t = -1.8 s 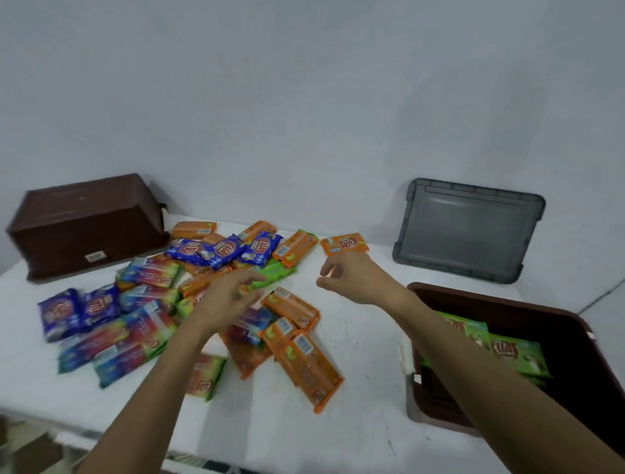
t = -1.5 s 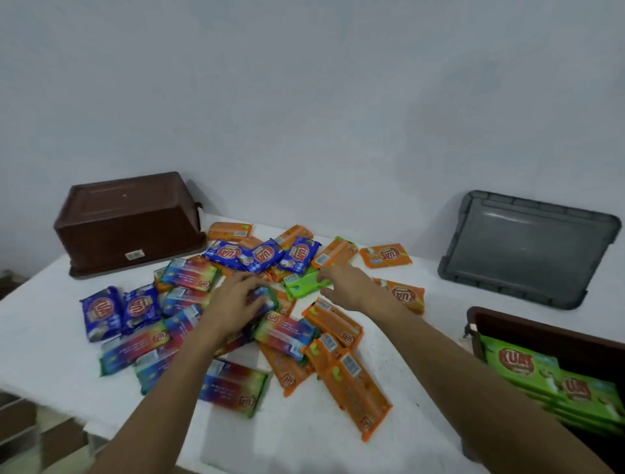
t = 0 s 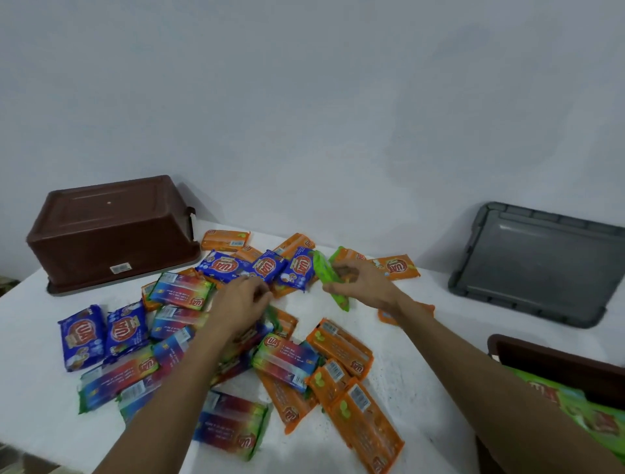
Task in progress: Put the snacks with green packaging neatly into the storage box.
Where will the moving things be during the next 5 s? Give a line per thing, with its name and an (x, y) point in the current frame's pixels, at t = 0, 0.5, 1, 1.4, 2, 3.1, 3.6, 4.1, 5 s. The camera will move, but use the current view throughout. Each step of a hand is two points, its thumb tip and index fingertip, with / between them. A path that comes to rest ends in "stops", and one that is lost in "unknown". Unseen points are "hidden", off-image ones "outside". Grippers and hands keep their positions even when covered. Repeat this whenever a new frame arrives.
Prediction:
green snack packet: (330, 280) (381, 262) (405, 262) (413, 267) (465, 279) outside outside outside outside
green snack packet: hidden hidden (328, 274) (342, 271) (360, 246) (556, 317) (553, 321) (581, 336) outside
orange snack packet: (348, 258) (348, 258) (348, 258) (357, 285) (352, 290) stops
left hand: (270, 291)/(266, 290) (336, 250)/(332, 248) (355, 238)/(339, 257) (361, 255)/(350, 254) (356, 224)/(354, 220) (532, 326)/(526, 285) (533, 331)/(527, 296) (558, 346)/(554, 303) outside
right hand: (324, 284)/(330, 265) (385, 249)/(372, 261) (410, 249)/(395, 258) (415, 251)/(398, 261) (456, 282)/(445, 272) outside outside outside outside

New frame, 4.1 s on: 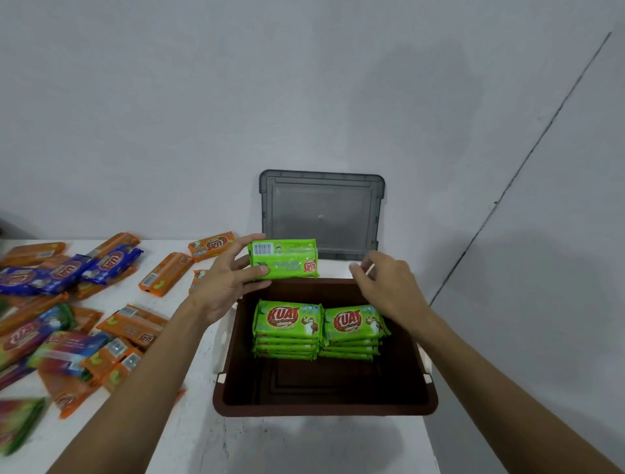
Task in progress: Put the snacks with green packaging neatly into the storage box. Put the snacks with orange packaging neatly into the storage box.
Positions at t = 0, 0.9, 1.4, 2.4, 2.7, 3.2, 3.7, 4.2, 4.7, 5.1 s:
green snack packet: (284, 259) (322, 266) (326, 277) (351, 310) (349, 317) stops
orange snack packet: (200, 281) (200, 281) (200, 281) (200, 281) (200, 281) (200, 281) (200, 281) (208, 281) (202, 279) (189, 253)
orange snack packet: (166, 274) (166, 274) (166, 274) (166, 274) (166, 274) (166, 274) (166, 274) (169, 268) (155, 262) (149, 261)
left hand: (267, 271)/(268, 238) (300, 267)/(306, 248) (302, 263)/(300, 241) (271, 262)/(279, 279) (271, 263)/(277, 280) (252, 266)/(264, 277) (148, 293)/(155, 292) (170, 279)/(163, 265) (151, 257)/(153, 262) (129, 257)/(145, 263)
right hand: (354, 262)/(364, 273) (345, 262)/(350, 260) (333, 278)/(330, 267) (352, 308)/(366, 298) (353, 310)/(372, 294) (318, 282)/(341, 281) (214, 260)/(226, 259) (200, 279)/(216, 262) (196, 280)/(200, 270) (192, 253)/(203, 240)

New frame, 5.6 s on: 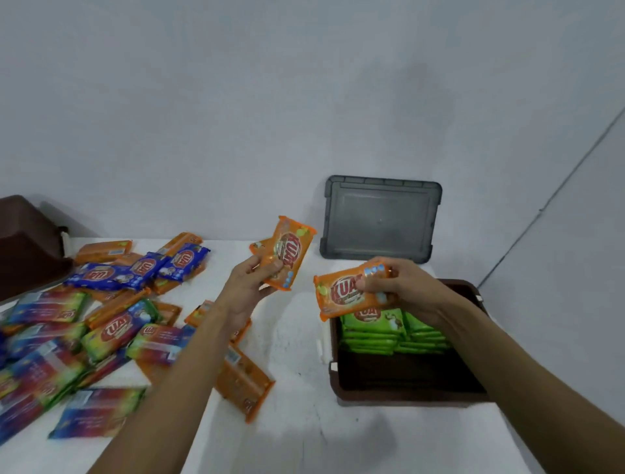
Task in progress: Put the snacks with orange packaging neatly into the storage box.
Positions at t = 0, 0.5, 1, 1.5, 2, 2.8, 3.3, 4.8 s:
orange snack packet: (352, 289) (397, 354) (373, 375) (370, 376) (382, 379) (382, 379) hidden hidden
orange snack packet: (288, 252) (335, 269) (340, 274) (341, 276) (358, 283) (391, 347) (370, 375) (374, 374)
orange snack packet: (210, 318) (210, 318) (210, 318) (210, 318) (210, 318) (210, 318) (210, 318) (228, 321)
left hand: (282, 264)/(284, 255) (344, 277)/(330, 259) (349, 280)/(334, 263) (350, 276)/(335, 264) (359, 272)/(349, 262) (344, 278)/(341, 283) (335, 269)/(342, 283) (223, 317)/(228, 311)
right hand: (356, 286)/(357, 280) (395, 348)/(391, 340) (370, 374)/(399, 370) (374, 372)/(396, 368) (391, 290)/(395, 296) (404, 334)/(403, 335) (381, 367)/(397, 368) (272, 244)/(267, 239)

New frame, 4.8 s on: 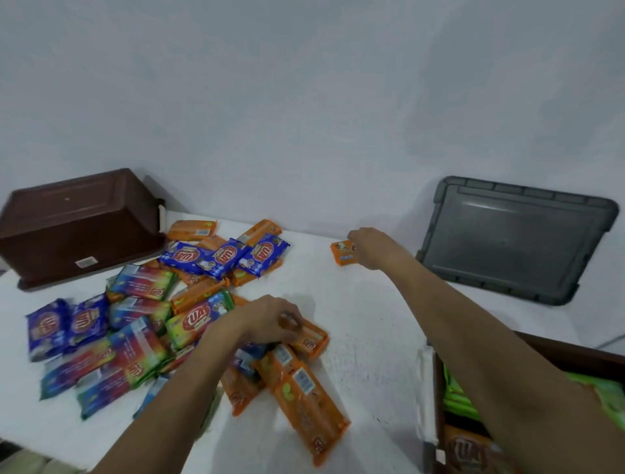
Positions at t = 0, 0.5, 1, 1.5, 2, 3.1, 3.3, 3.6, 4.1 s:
orange snack packet: (350, 252) (359, 263) (344, 278) (394, 282) (511, 365) outside outside stops
orange snack packet: (303, 337) (300, 331) (304, 316) (305, 306) (380, 294) (499, 347) (499, 344) (507, 353) (534, 380)
left hand: (299, 332)/(304, 323) (297, 333)/(305, 318) (307, 311)/(305, 313) (312, 297)/(308, 298) (378, 286)/(373, 273) (473, 314)/(454, 298) (468, 312)/(447, 308) (468, 317)/(447, 319) (470, 320)/(455, 334)
right hand: (358, 250)/(352, 241) (344, 271)/(356, 249) (343, 265)/(345, 257) (399, 270)/(397, 267) (520, 354)/(507, 336) (492, 464)/outside (509, 448)/outside (556, 373)/(565, 383) (556, 383)/(551, 367)

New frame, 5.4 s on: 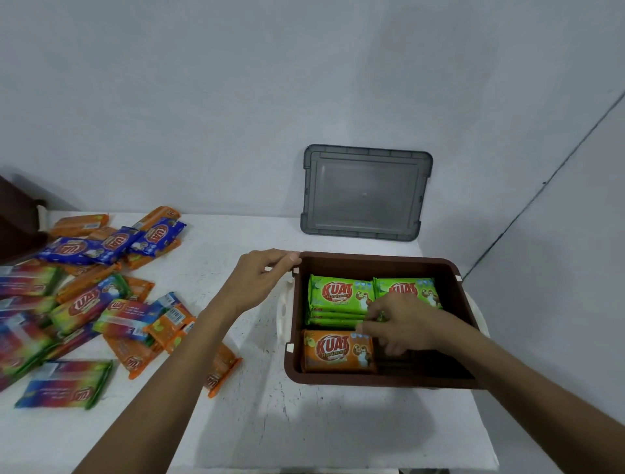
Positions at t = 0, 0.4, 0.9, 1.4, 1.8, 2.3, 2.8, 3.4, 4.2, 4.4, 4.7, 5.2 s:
orange snack packet: (207, 357) (207, 357) (187, 357) (193, 349) (202, 312) (276, 293) (345, 308) (340, 341) (341, 346) stops
orange snack packet: (170, 324) (170, 324) (170, 324) (176, 338) (188, 324) (195, 274) (252, 255) (294, 260) (337, 274) (359, 284) (413, 306) (407, 358)
left hand: (293, 254)/(302, 255) (218, 284)/(228, 282) (153, 343)/(166, 306) (172, 343)/(191, 303) (183, 328)/(193, 300) (174, 254)/(193, 268) (248, 256)/(253, 256) (301, 269)/(290, 244) (329, 255)/(324, 247) (343, 265)/(338, 259) (332, 262)/(328, 249) (338, 265)/(331, 256)
right hand: (354, 323)/(365, 325) (266, 281)/(276, 283) (176, 360)/(204, 338) (168, 357)/(193, 339) (208, 292)/(198, 300) (273, 274)/(266, 279) (345, 289)/(344, 280) (344, 340)/(353, 324) (352, 280)/(352, 273) (371, 286)/(370, 280) (424, 300)/(419, 293) (414, 352)/(408, 341)

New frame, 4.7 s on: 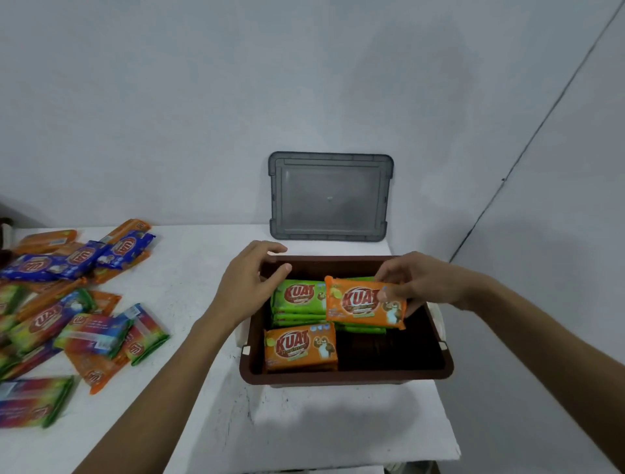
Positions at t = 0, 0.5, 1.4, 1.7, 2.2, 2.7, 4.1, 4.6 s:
orange snack packet: (365, 302) (369, 354) (367, 357) (367, 357) (367, 357) hidden hidden hidden
orange snack packet: (98, 368) (98, 368) (98, 368) (98, 368) (98, 368) (87, 362) (84, 325) (89, 316)
orange snack packet: (49, 298) (49, 298) (49, 298) (49, 298) (49, 298) (49, 298) (57, 291) (41, 286)
left hand: (288, 264)/(285, 251) (293, 266)/(290, 258) (287, 272)/(289, 270) (198, 293)/(207, 294) (51, 373)/(53, 368) (31, 376)/(40, 358) (57, 297)/(48, 285) (26, 282)/(33, 288)
right hand: (376, 295)/(373, 289) (375, 348)/(371, 338) (355, 326)/(359, 322) (268, 297)/(274, 297) (88, 361)/(100, 357) (71, 382)/(96, 340) (90, 303)/(97, 301) (96, 294)/(95, 290)

